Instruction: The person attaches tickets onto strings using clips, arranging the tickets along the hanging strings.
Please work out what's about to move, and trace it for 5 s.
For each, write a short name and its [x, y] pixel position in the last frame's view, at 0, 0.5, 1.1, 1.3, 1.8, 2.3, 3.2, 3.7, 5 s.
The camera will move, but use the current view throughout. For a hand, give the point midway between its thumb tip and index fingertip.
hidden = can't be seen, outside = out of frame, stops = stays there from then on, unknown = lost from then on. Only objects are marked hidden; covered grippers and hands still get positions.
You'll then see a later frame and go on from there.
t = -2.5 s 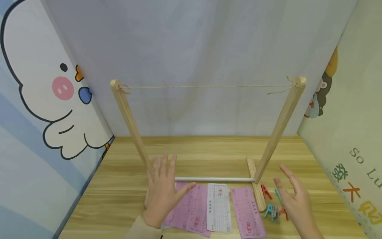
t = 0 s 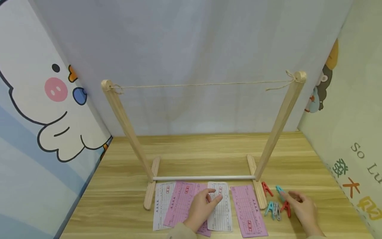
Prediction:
pink paper ticket: [249, 211] [249, 211] [249, 211] [249, 211] [249, 211] [249, 211] [249, 206] [245, 185] [248, 160]
turquoise plastic clip: [281, 193] [283, 193] [283, 192] [283, 192] [283, 192] [284, 193] [289, 188] [292, 179] [293, 148]
left hand: [214, 189] [222, 188] [229, 185] [230, 186] [230, 187] [229, 190] [237, 184] [234, 171] [236, 145]
right hand: [277, 187] [276, 191] [279, 190] [280, 189] [280, 188] [280, 190] [286, 182] [290, 172] [291, 143]

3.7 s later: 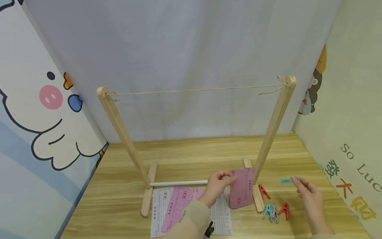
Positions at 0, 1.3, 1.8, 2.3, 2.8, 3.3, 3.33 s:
pink paper ticket: [242, 188] [244, 162] [248, 150] [250, 144] [251, 137] [252, 132] [252, 132]
turquoise plastic clip: [287, 181] [287, 149] [286, 144] [286, 132] [285, 110] [278, 98] [278, 98]
left hand: [231, 174] [232, 148] [235, 137] [236, 131] [237, 123] [236, 118] [236, 118]
right hand: [285, 173] [285, 144] [283, 139] [284, 128] [283, 108] [277, 93] [277, 93]

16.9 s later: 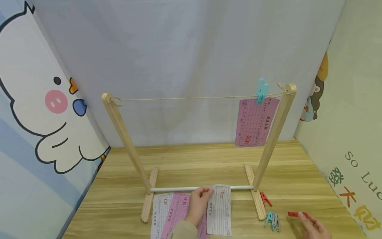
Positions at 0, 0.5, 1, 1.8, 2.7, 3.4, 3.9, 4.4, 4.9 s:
white paper ticket: [219, 210] [218, 202] [219, 192] [222, 184] [225, 167] [226, 154] [225, 144] [225, 136] [226, 131]
red plastic clip: [297, 215] [294, 206] [293, 199] [291, 186] [280, 169] [277, 156] [273, 147] [269, 132] [264, 123]
left hand: [210, 184] [211, 179] [212, 175] [212, 167] [214, 151] [213, 140] [211, 130] [211, 121] [211, 116]
right hand: [293, 207] [291, 198] [290, 192] [290, 181] [280, 163] [275, 152] [273, 143] [268, 130] [262, 122]

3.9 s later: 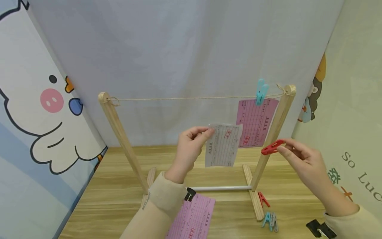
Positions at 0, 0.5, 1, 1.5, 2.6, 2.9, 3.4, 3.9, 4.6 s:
white paper ticket: [223, 145] [224, 136] [225, 131] [225, 128] stops
red plastic clip: [272, 147] [268, 133] [263, 124] [257, 115] [240, 91] [235, 91] [231, 92] [228, 95] [228, 98]
left hand: [209, 130] [209, 121] [210, 116] [210, 113] stops
right hand: [271, 144] [267, 131] [261, 123] [255, 114] [239, 89] [234, 87] [227, 86] [223, 88] [221, 94]

